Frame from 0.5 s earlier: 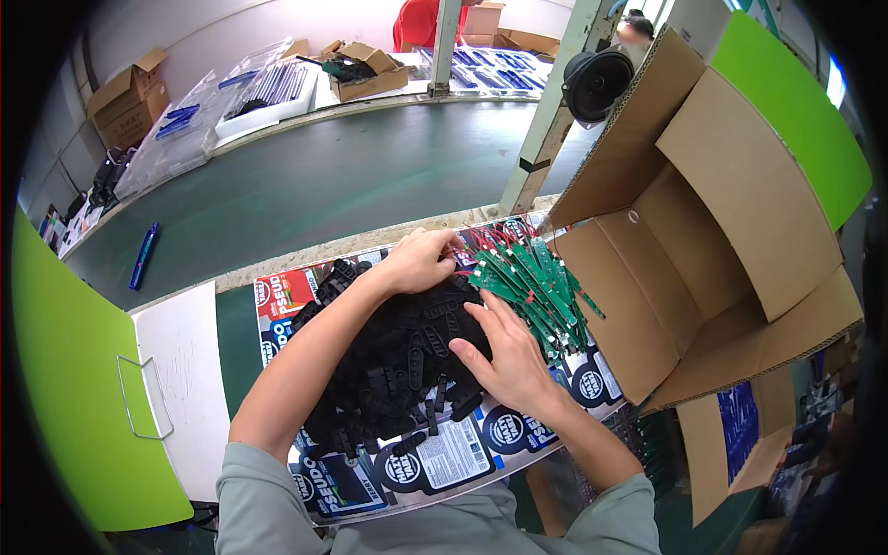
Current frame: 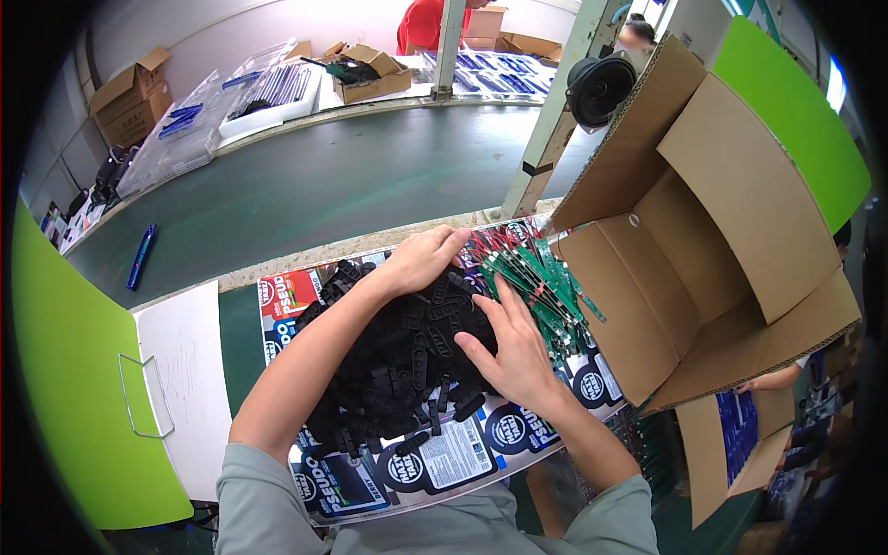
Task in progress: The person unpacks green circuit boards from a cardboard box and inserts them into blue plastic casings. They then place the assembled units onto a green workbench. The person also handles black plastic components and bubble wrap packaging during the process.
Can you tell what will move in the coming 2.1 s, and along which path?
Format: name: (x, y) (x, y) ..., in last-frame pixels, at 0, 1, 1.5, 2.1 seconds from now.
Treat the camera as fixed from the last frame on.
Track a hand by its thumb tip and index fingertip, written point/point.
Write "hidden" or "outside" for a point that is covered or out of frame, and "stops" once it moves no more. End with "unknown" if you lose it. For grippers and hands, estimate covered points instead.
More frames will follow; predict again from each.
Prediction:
pile of black plastic components: (395, 355) (369, 353) (370, 360) (377, 350)
left hand: (464, 232)/(458, 239) (341, 277)/(346, 258) (352, 330)/(349, 280) (343, 335)/(332, 280)
right hand: (461, 337)/(483, 298) (450, 382)/(459, 320) (443, 410)/(448, 332) (433, 421)/(436, 343)

